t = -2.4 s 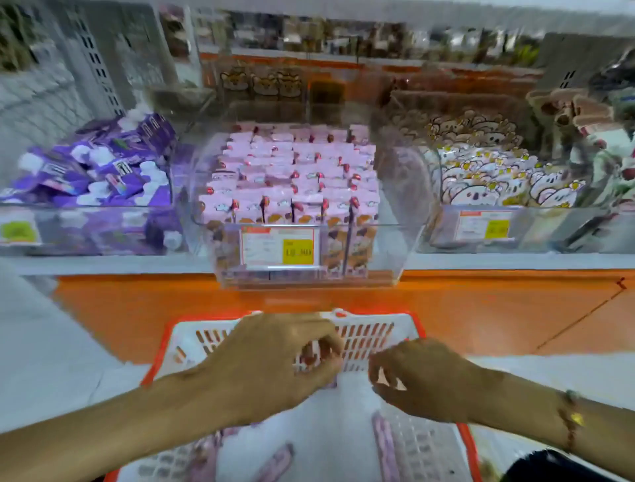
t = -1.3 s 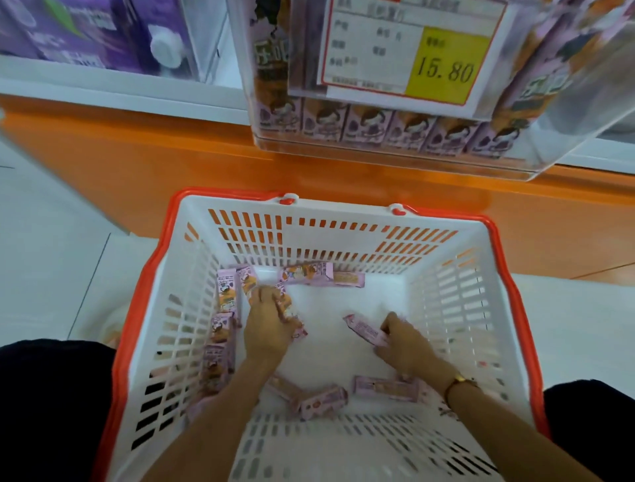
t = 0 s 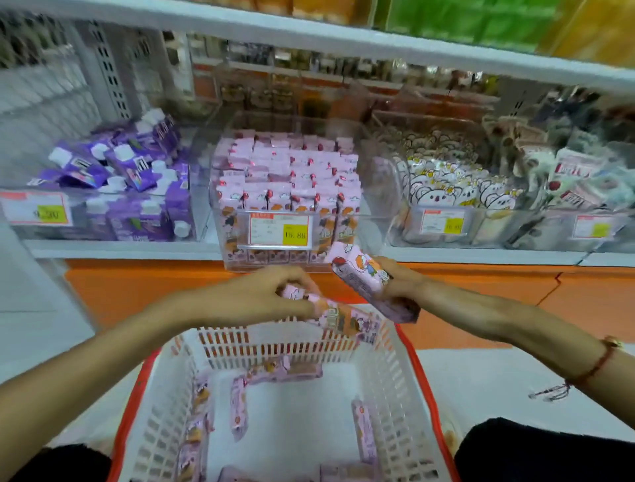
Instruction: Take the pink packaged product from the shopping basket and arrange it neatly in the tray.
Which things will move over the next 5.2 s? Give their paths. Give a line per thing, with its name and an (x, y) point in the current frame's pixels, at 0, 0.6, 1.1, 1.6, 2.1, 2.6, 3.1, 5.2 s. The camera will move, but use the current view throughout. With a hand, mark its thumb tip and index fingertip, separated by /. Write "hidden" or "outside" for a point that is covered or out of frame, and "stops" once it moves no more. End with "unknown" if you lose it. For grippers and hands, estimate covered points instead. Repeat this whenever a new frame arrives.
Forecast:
pink snack packet: (332, 314) (360, 124) (351, 170) hidden hidden hidden hidden hidden
pink snack packet: (370, 281) (420, 160) (410, 138) (377, 134) (359, 161) (350, 158) hidden hidden
pink snack packet: outside outside outside outside outside outside outside (369, 103)
pink snack packet: (347, 472) (347, 472) (347, 472) (347, 472) (347, 472) (347, 472) (347, 472) (425, 207)
left hand: (328, 309)/(325, 299) (363, 115)/(352, 106) (352, 173)/(354, 164) (390, 139)/(393, 112) (366, 179)/(362, 156) (361, 163)/(360, 148) (255, 370)/(265, 369) (376, 111)/(359, 99)
right hand: (368, 296)/(349, 272) (408, 152)/(440, 112) (397, 141)/(430, 104) (357, 154)/(382, 104) (382, 193)/(383, 147) (388, 183)/(395, 144) (343, 380)/(328, 356) (429, 160)/(402, 173)

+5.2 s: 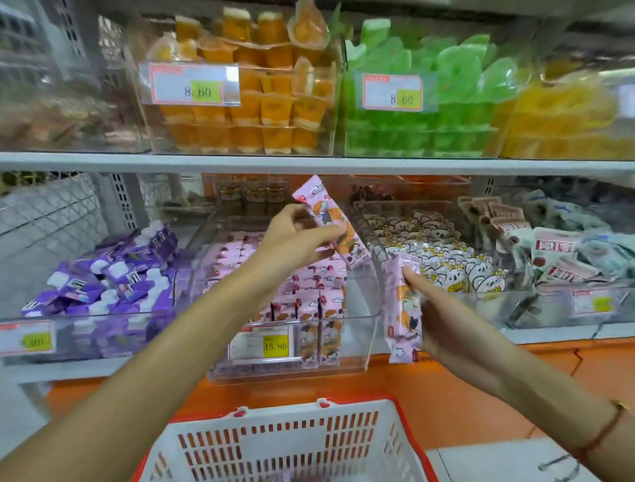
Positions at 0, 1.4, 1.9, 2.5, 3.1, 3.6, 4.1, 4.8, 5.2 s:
pink snack packet: (332, 221) (333, 297) hidden hidden hidden hidden hidden hidden hidden
pink snack packet: (403, 308) (356, 261) (331, 293) hidden hidden hidden hidden hidden hidden
pink snack packet: outside outside outside outside outside (249, 479) (286, 370) (349, 266) (355, 306)
pink snack packet: outside outside outside outside outside outside (390, 364) (425, 293) (423, 314)
left hand: (340, 226)/(327, 212) (353, 301)/(343, 276) (337, 307)/(327, 286) (279, 466)/(274, 469) outside (257, 477)/(273, 478) (326, 356)/(340, 298) (352, 264)/(344, 240) (360, 312)/(359, 278)
right hand: (398, 263)/(379, 271) (361, 278)/(364, 243) (336, 295)/(330, 276) outside outside unknown

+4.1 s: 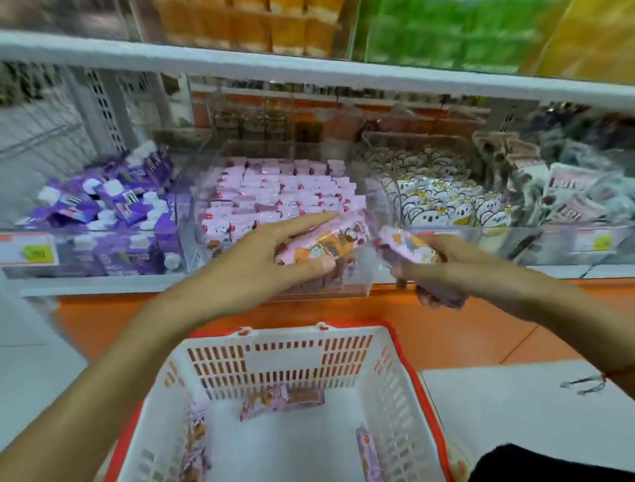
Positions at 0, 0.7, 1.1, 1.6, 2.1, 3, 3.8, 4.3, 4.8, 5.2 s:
pink snack packet: (325, 241) (368, 178) (364, 229) (354, 245) (359, 249) stops
pink snack packet: (419, 260) (455, 197) (446, 223) (420, 194) (408, 190) (373, 115) (339, 138) (340, 151) (340, 160) hidden
left hand: (343, 265)/(357, 211) (368, 182)/(360, 158) (369, 237)/(369, 205) (360, 236)/(367, 205) (358, 200)/(364, 202) (349, 169)/(350, 171) (337, 165)/(335, 150) (343, 157)/(348, 149) (344, 157)/(343, 163) (351, 219)/(350, 203)
right hand: (382, 267)/(396, 269) (419, 178)/(406, 198) (420, 204)/(403, 224) (379, 210)/(399, 201) (389, 187)/(392, 197) (376, 133)/(389, 137) (343, 148)/(335, 142) (368, 178)/(361, 166) (370, 179)/(362, 162) (375, 188)/(374, 172)

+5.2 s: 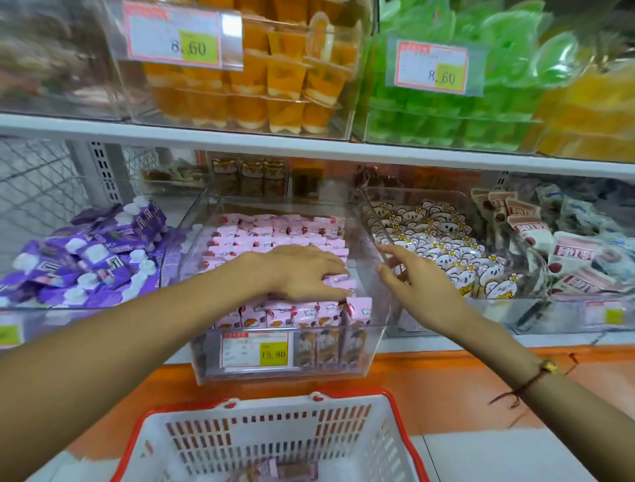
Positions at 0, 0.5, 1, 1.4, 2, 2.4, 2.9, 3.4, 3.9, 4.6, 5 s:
pink snack packet: (256, 472) (256, 472) (256, 472) outside outside (269, 306) (332, 210) (335, 224) (350, 205) (343, 226) (345, 238)
pink snack packet: (297, 471) (297, 471) (297, 471) outside outside (389, 349) (403, 227) (392, 232) (391, 232) (395, 228) (401, 227)
left hand: (350, 291)/(348, 267) (316, 378)/(315, 382) outside/(228, 475) outside (293, 436)/(309, 421) (285, 297)/(305, 277) (339, 209)/(329, 198) (337, 227)/(335, 218) (354, 222)/(349, 198) (347, 235)/(343, 221) (343, 236)/(342, 236)
right hand: (375, 261)/(373, 240) (356, 389)/(358, 384) outside/(303, 460) outside (324, 448)/(311, 472) (370, 353)/(363, 359) (396, 233)/(411, 226) (385, 234)/(398, 230) (383, 235)/(396, 232) (396, 232)/(401, 218) (403, 227)/(421, 219)

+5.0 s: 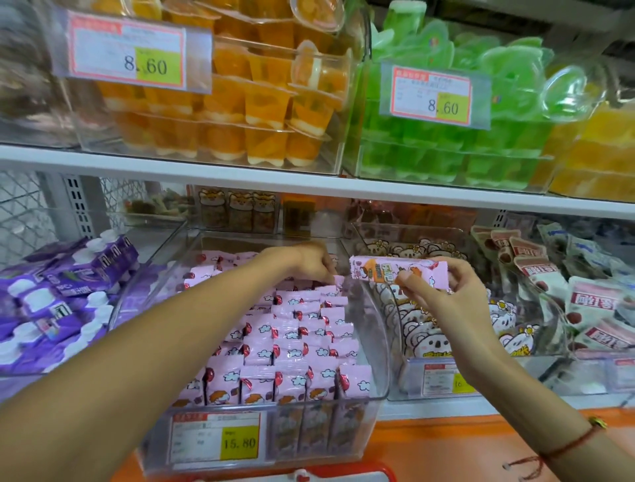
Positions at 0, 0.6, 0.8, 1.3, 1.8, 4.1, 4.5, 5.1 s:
pink snack packet: (399, 272) (350, 270) (341, 276) (331, 279) hidden hidden hidden hidden
pink snack packet: outside outside outside outside outside (438, 356) (351, 254) (326, 270)
pink snack packet: outside outside outside outside outside (269, 343) (273, 303) (262, 295)
left hand: (334, 278)/(333, 278) (332, 340)/(330, 312) (337, 336)/(332, 303) (323, 305)/(327, 294) outside (296, 349)/(286, 317) (293, 307)/(273, 293) (282, 301)/(266, 289)
right hand: (401, 273)/(422, 263) (358, 268)/(357, 249) (342, 275)/(340, 253) (333, 289)/(327, 263) outside (435, 378)/(443, 279) (342, 268)/(348, 231) (341, 279)/(328, 260)

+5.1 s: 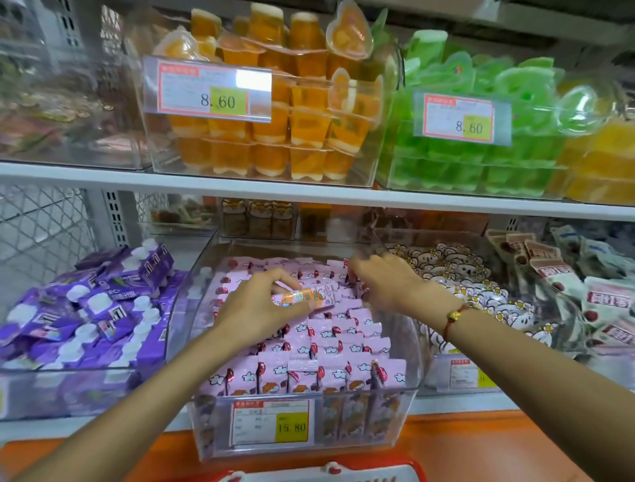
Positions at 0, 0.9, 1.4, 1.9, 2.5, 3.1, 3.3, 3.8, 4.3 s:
pink snack packet: (304, 296) (372, 290) (368, 291) hidden hidden hidden hidden hidden hidden
pink snack packet: hidden (428, 293) (417, 295) (432, 326) (428, 322) (435, 298) (424, 285) (434, 256) (383, 289)
left hand: (320, 302)/(302, 292) (376, 295)/(370, 281) (383, 288)/(373, 289) (385, 374)/(387, 358) (396, 369)/(379, 355) (388, 278)/(389, 264) (407, 272)/(407, 267) (409, 311)/(384, 284) (382, 369)/(374, 330)
right hand: (368, 282)/(355, 264) (409, 313)/(418, 306) (405, 319)/(410, 302) (408, 348)/(430, 337) (410, 347)/(434, 333) (426, 326)/(422, 300) (429, 317)/(408, 293) (433, 239)/(444, 226) (378, 287)/(384, 262)

